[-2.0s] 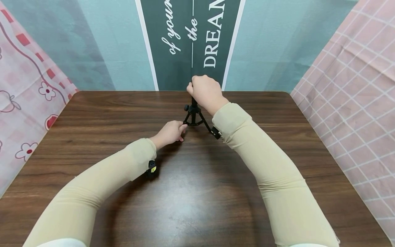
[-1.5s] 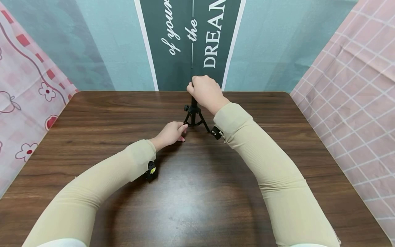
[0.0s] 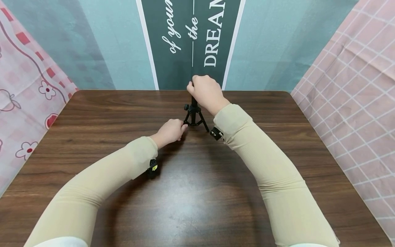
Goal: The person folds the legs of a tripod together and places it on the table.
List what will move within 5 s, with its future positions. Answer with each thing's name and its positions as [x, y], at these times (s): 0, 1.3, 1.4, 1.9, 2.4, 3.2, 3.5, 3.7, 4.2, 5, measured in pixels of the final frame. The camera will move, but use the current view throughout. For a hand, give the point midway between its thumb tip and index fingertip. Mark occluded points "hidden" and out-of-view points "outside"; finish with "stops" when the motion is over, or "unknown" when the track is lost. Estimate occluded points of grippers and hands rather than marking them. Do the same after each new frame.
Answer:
left hand: [189, 130] [191, 129] [190, 129] [187, 131] [189, 132] [191, 130] [191, 130] [192, 130] [193, 129] [193, 120]

